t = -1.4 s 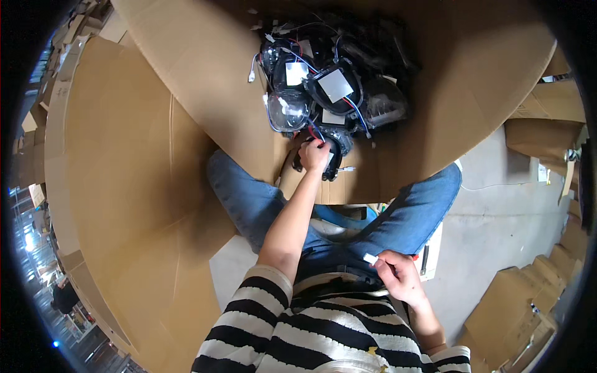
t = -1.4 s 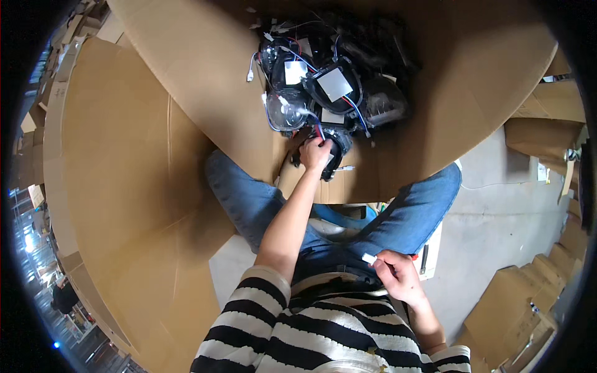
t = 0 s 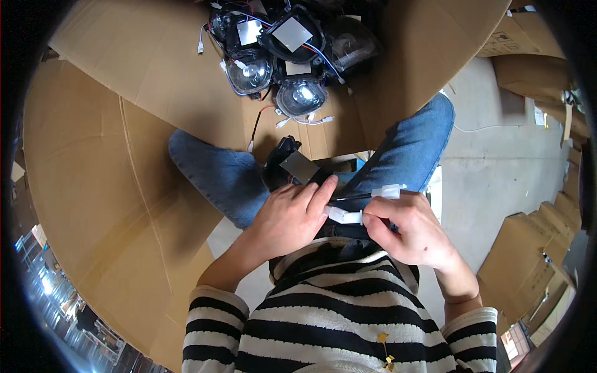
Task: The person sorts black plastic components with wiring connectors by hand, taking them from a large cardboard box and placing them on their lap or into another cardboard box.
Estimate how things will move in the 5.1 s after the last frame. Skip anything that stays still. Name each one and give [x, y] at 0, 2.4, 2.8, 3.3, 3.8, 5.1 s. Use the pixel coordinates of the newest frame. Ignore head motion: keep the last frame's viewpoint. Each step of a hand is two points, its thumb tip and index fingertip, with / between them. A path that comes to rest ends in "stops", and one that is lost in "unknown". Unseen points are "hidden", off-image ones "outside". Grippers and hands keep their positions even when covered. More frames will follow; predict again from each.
white test plug with wires: [354, 218] [405, 199] [398, 198] [383, 198] [370, 218] [411, 216]
black lamp unit with wires: [292, 35] [292, 35] [282, 40] [298, 115] [321, 147] [313, 154]
left hand: [322, 213]/[335, 179] [79, 185]/[61, 165] [305, 60]/[309, 55] [278, 112]/[289, 110] [323, 187]/[322, 192] [330, 198]/[337, 190]
right hand: [373, 220]/[372, 222] [414, 207]/[413, 204] [410, 201]/[409, 197] [396, 199]/[395, 196] [384, 219]/[384, 216] [421, 218]/[422, 215]

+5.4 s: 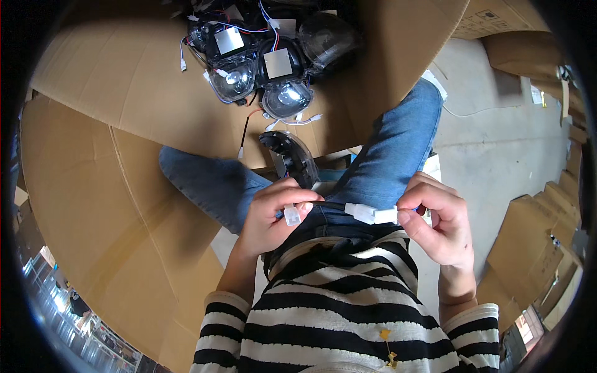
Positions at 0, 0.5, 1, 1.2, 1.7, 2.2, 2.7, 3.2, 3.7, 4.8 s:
white test plug with wires: [386, 216] [413, 207] [379, 219] [391, 206] [381, 187] [359, 208] [360, 232] [355, 219] [345, 220] [393, 218]
black lamp unit with wires: [292, 158] [281, 190] [86, 327] hidden hidden hidden hidden hidden hidden hidden
black lamp unit with wires: [278, 62] [278, 62] [278, 62] [278, 62] [281, 72] [293, 128] [273, 146] [290, 169] [304, 175] [301, 164]
left hand: [310, 206]/[317, 198] [230, 270]/[229, 251] unknown
right hand: [401, 217]/[404, 213] [424, 207]/[423, 206] [394, 220]/[395, 217] [403, 207]/[405, 203] [393, 187]/[393, 184] [371, 208]/[371, 205] [372, 231]/[373, 230] [371, 220]/[370, 217] [364, 221]/[364, 213] [406, 217]/[406, 217]

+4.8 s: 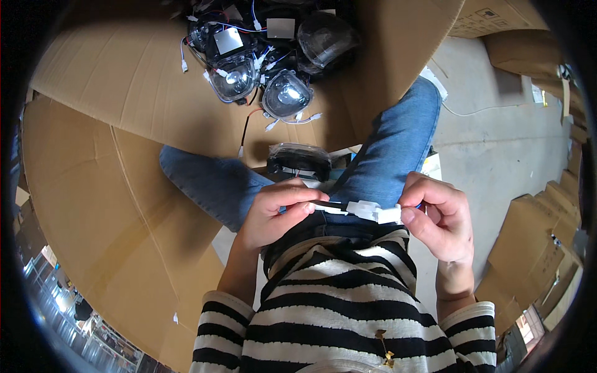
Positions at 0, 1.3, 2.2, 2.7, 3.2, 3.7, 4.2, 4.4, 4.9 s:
white test plug with wires: [389, 215] [388, 215] [371, 201] [351, 212] [358, 222] [368, 232] [356, 246] [371, 248] [346, 153]
black lamp unit with wires: [286, 94] [286, 94] [286, 94] [302, 99] [305, 148] [312, 160] [311, 165] [307, 168] [308, 172]
right hand: [402, 214]/[402, 214] [402, 215]/[402, 213] [385, 200]/[384, 197] [364, 210]/[365, 209] [374, 220]/[372, 217] [380, 235]/[383, 233] [372, 247]/[377, 244] [383, 237]/[385, 236] [355, 158]/[352, 162]

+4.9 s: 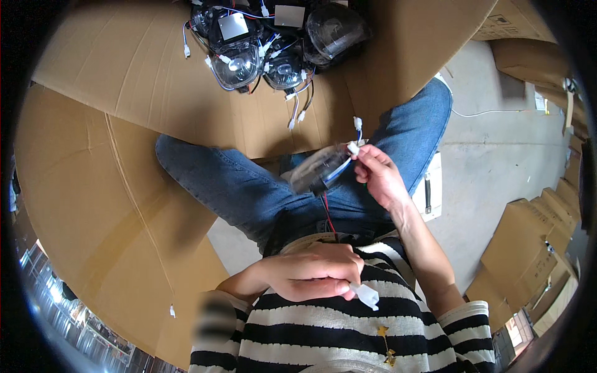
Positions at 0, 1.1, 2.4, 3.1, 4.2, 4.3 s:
white test plug with wires: [354, 148] [392, 240] [398, 218] [401, 195] [383, 227] [383, 228]
black lamp unit with wires: [322, 170] [337, 160] hidden hidden hidden hidden
black lamp unit with wires: [285, 72] [285, 72] [285, 72] [285, 72] [331, 136] [330, 139]
left hand: [349, 286]/[349, 292] [345, 219]/[360, 203] unknown
right hand: [362, 154]/[359, 158] [401, 243]/[404, 239] [408, 223]/[409, 222] [410, 197]/[411, 197] [394, 227]/[397, 225] [395, 229]/[398, 226]

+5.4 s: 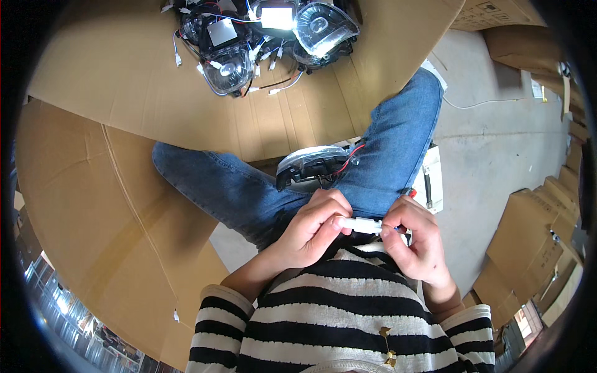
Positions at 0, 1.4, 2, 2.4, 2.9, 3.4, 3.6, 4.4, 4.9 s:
white test plug with wires: [371, 227] hidden [394, 233] [388, 226] [410, 216] [394, 219] [388, 211] [376, 181] [363, 189]
black lamp unit with wires: [312, 167] [319, 163] [318, 158] [324, 138] [277, 181] hidden hidden hidden hidden
left hand: [346, 218]/[344, 229] [365, 213]/[373, 202] [337, 213]/[346, 207] [332, 215]/[341, 207] [126, 324]/[111, 306] unknown
right hand: [386, 232]/[388, 229] [349, 236]/[343, 226] [400, 233]/[400, 230] [396, 230]/[396, 230] [416, 219]/[416, 222] [400, 221]/[401, 221] [395, 213]/[396, 212] [387, 183]/[386, 182] [375, 190]/[375, 190]

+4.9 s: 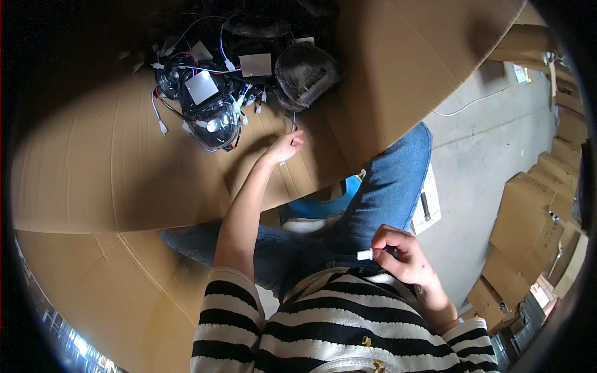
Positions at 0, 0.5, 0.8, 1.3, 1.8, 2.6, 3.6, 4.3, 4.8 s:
white test plug with wires: [365, 255] [370, 244] [373, 238] [372, 260] [386, 270] [389, 268] [408, 292] [413, 270] [498, 173]
black lamp unit with wires: hidden hidden [303, 107] [334, 161] [349, 200] [349, 213] [343, 223] [325, 225] outside
left hand: [302, 146]/[303, 135] [296, 144]/[288, 139] [299, 136]/[301, 126] [326, 189]/[346, 176] [352, 253]/[369, 243] [349, 253]/[366, 240] [355, 258]/[367, 249] [357, 270]/[368, 262] outside

